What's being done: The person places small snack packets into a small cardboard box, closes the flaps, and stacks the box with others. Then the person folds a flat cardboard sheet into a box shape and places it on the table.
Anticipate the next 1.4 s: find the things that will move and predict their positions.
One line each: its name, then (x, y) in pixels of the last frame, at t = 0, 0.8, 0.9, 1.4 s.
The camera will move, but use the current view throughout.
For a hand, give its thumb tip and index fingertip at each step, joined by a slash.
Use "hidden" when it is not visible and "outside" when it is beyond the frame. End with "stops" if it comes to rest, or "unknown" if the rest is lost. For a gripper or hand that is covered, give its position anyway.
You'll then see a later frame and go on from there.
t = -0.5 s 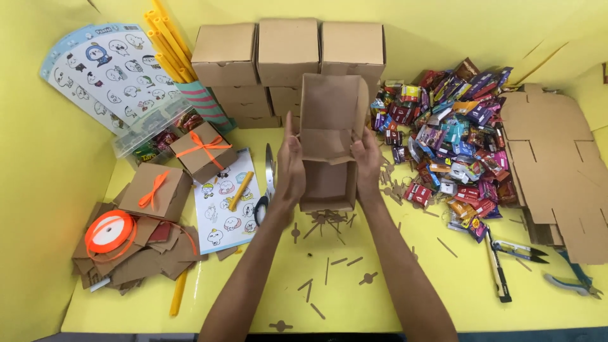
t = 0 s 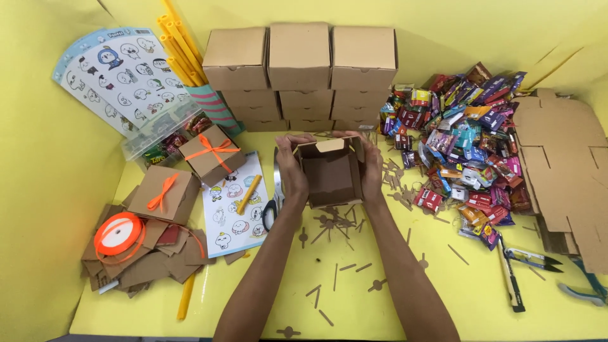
small open cardboard box: (330, 171) (320, 149) stops
left hand: (273, 137)/(308, 144) (281, 126)/(285, 122) (284, 126)/(285, 123) (280, 131)/(287, 124)
right hand: (379, 145)/(345, 131) (338, 151)/(348, 130) (335, 153)/(346, 130) (342, 146)/(350, 134)

